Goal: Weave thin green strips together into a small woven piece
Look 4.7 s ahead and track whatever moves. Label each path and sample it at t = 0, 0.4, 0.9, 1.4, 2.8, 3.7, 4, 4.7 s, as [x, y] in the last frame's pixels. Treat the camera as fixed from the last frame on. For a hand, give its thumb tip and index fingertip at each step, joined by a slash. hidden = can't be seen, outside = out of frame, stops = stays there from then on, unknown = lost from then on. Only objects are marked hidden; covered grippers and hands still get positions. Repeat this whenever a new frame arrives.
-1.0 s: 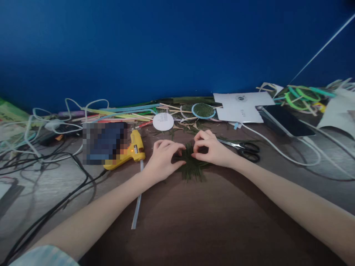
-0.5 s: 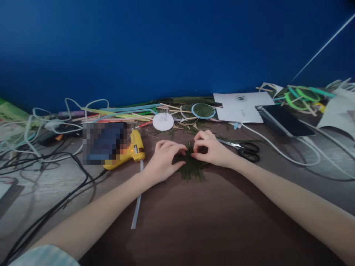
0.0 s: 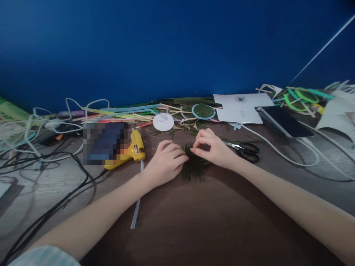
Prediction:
left hand: [184, 161]/[188, 161] [184, 161]/[187, 160] [184, 160]/[187, 160] [180, 160]/[182, 158] [179, 155]/[183, 159] stops
right hand: [192, 149]/[198, 153] [186, 152]/[189, 156] [189, 150]/[186, 145] [196, 154]/[192, 152] [193, 148]/[188, 150] stops

